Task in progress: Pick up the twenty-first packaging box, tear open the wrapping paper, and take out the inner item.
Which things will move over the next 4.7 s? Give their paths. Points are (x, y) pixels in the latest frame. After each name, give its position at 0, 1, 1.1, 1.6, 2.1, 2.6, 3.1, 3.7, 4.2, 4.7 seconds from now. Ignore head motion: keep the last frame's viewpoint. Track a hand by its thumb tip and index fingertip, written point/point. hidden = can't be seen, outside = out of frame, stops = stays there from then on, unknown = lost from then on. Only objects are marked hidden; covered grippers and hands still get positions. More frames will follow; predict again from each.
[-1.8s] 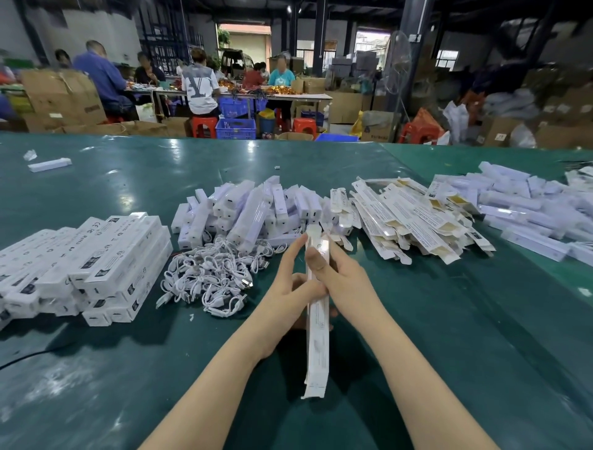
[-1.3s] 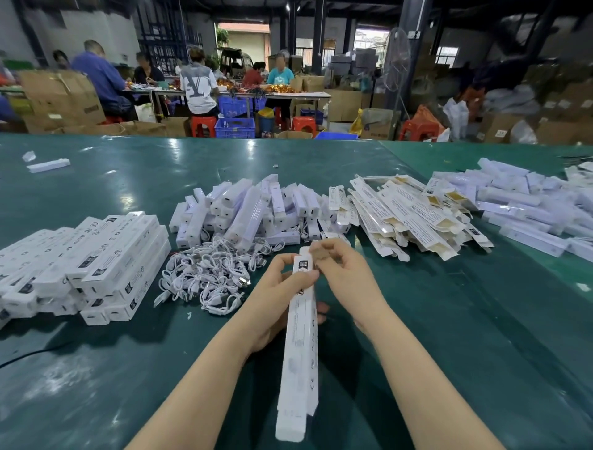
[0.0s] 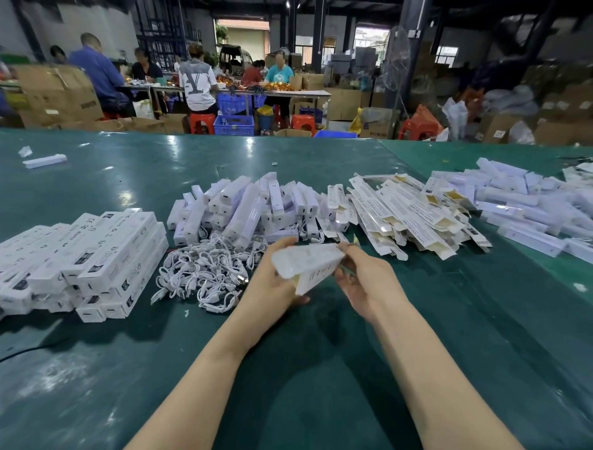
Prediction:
long white printed packaging box: (310, 264) (272, 265) (267, 264) (265, 264) (298, 245) (306, 265) (313, 260) (250, 260) (244, 260) (270, 269)
white light bar in plastic sleeve: (309, 198) (313, 199) (321, 204) (288, 260) (367, 226) (370, 225) (339, 230) hidden hidden hidden
small coiled white USB cable: hidden hidden hidden hidden hidden hidden hidden hidden (281, 242) (303, 255)
left hand: (314, 279)/(300, 240) (286, 249)/(283, 250) (284, 251)/(278, 250) (295, 251)/(286, 249) (303, 257)/(282, 275) (311, 273)/(294, 263) (322, 278)/(315, 241) (256, 235)/(255, 231) (267, 242)/(251, 235) (294, 251)/(284, 242)
right hand: (334, 245)/(334, 249) (331, 211)/(327, 200) (348, 213)/(355, 208) (301, 248)/(303, 252) (387, 220)/(393, 211) (392, 219)/(402, 209) (330, 240)/(327, 237) (265, 273)/(262, 263) (287, 243)/(288, 249) (311, 244)/(305, 247)

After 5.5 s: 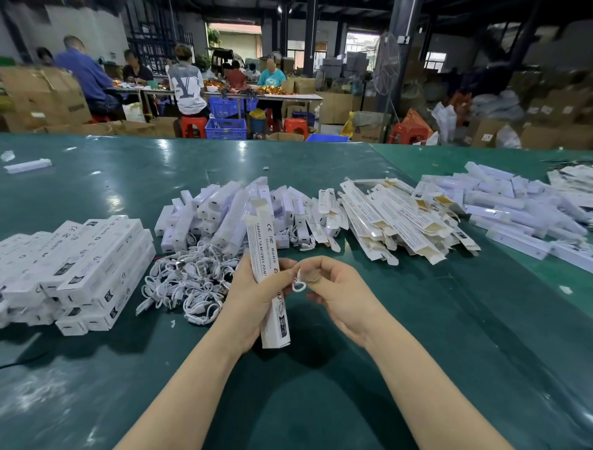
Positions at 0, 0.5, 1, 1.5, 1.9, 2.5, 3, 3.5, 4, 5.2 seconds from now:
long white printed packaging box: (268, 278) (294, 312) (296, 324) (296, 329) (289, 335) (278, 320) (280, 334) (282, 335) (282, 340) (285, 344)
small coiled white USB cable: (298, 281) (348, 241) hidden hidden hidden hidden hidden hidden hidden hidden
left hand: (300, 272)/(284, 254) (319, 286)/(315, 284) (325, 299)/(324, 292) (324, 301)/(319, 296) (325, 295)/(313, 269) (302, 266)/(301, 254) (308, 269)/(304, 268) (320, 298)/(303, 270) (321, 301)/(302, 268) (326, 302)/(309, 278)
right hand: (297, 263)/(292, 270) (360, 228)/(358, 224) (332, 248)/(332, 247) (333, 253)/(339, 260) (319, 256)/(319, 257) (304, 259)/(302, 251) (300, 261)/(294, 268) (308, 258)/(308, 249) (308, 266)/(299, 265) (315, 267)/(307, 274)

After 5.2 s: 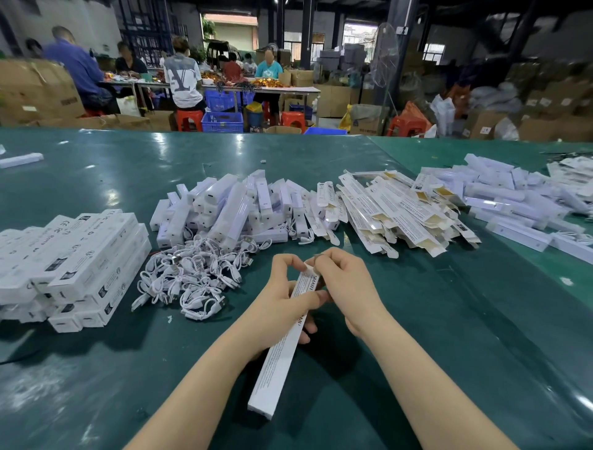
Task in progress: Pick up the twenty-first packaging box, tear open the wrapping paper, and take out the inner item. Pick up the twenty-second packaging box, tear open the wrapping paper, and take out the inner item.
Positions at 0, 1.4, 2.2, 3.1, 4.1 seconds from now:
long white printed packaging box: (284, 339) (291, 314) (62, 192) (19, 244) (19, 244)
left hand: (326, 296)/(308, 272) (318, 291)/(309, 274) (62, 200)/(69, 173) (193, 212)/(204, 199) (300, 252)/(304, 241)
right hand: (315, 261)/(306, 268) (325, 260)/(322, 238) (238, 252)/(235, 232) (234, 235)/(227, 225) (344, 221)/(349, 204)

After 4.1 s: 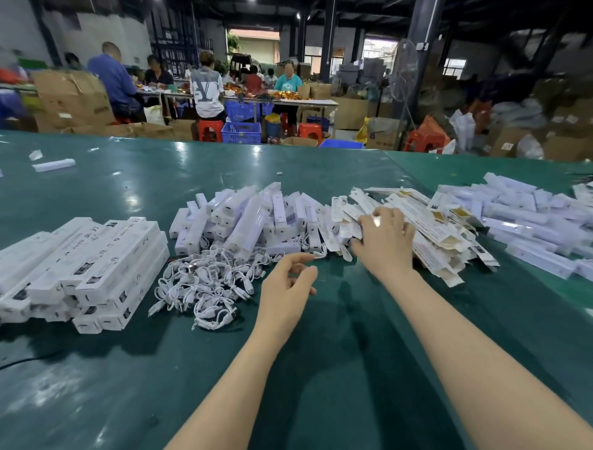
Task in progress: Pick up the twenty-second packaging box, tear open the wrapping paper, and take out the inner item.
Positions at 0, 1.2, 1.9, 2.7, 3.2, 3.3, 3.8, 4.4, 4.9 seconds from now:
long white printed packaging box: (375, 221) (312, 324) (323, 320) (329, 342) (323, 339) (323, 339) (311, 345) (306, 346) (309, 338)
left hand: (312, 268)/(317, 258) (338, 275)/(336, 267) (321, 262)/(321, 254) (349, 307)/(331, 252) (340, 301)/(326, 261) (339, 303)/(328, 263) (340, 311)/(332, 264) (335, 297)/(318, 263) (317, 269)/(323, 263)
right hand: (358, 238)/(363, 221) (342, 244)/(339, 242) (330, 251)/(330, 237) (323, 251)/(308, 240) (318, 254)/(314, 262) (324, 253)/(315, 264) (328, 262)/(316, 258) (311, 263)/(300, 259) (324, 262)/(316, 259)

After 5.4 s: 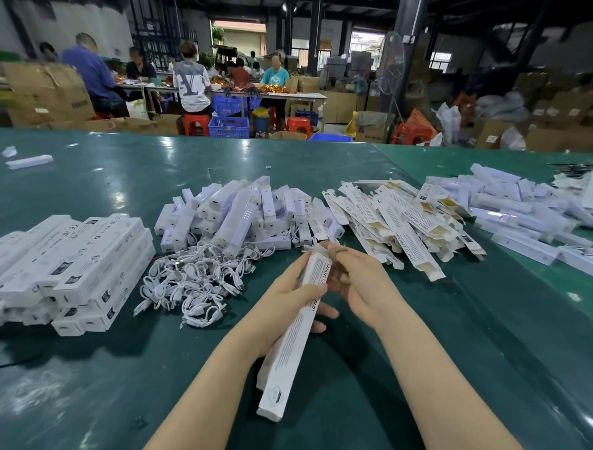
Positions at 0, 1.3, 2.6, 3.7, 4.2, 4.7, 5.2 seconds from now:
long white printed packaging box: (296, 329) (306, 299) (223, 257) (314, 257) (319, 270) (321, 277) (323, 278)
white light bar in plastic sleeve: (231, 216) (231, 216) (227, 214) (393, 209) (384, 229) (383, 233) (370, 244)
left hand: (326, 286)/(325, 248) (296, 257)/(300, 235) (225, 247)/(223, 245) (313, 282)/(317, 244) (311, 293)/(317, 251) (311, 300)/(327, 262) (317, 298)/(331, 260)
right hand: (327, 253)/(316, 245) (335, 247)/(332, 242) (225, 228)/(229, 239) (412, 209)/(415, 207) (401, 215)/(417, 203) (404, 217)/(413, 210) (385, 226)/(387, 222)

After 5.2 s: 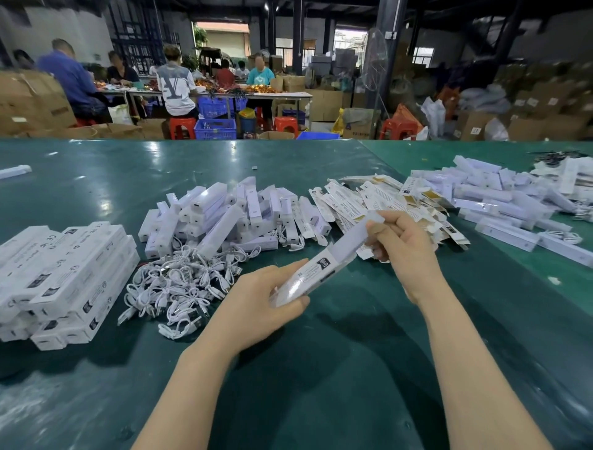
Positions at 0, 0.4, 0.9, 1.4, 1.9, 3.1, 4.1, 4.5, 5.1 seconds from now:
long white printed packaging box: (309, 276) (293, 270) (254, 322) (253, 312) (240, 294) (257, 308) (263, 306) (279, 324) (279, 322)
small coiled white USB cable: hidden hidden hidden (261, 240) hidden (283, 270) (283, 272) (321, 245) hidden
left hand: (304, 296)/(316, 258) (299, 288)/(302, 247) (269, 283)/(276, 277) (277, 281)/(276, 281) (255, 253)/(255, 256) (273, 271)/(271, 269) (284, 260)/(286, 266) (308, 280)/(315, 284) (313, 280)/(297, 259)
right hand: (367, 221)/(369, 217) (310, 241)/(307, 256) (229, 259)/(234, 260) (270, 231)/(267, 226) (261, 259)/(258, 249) (288, 268)/(281, 270) (289, 258)/(275, 257) (315, 238)/(319, 231) (305, 247)/(306, 261)

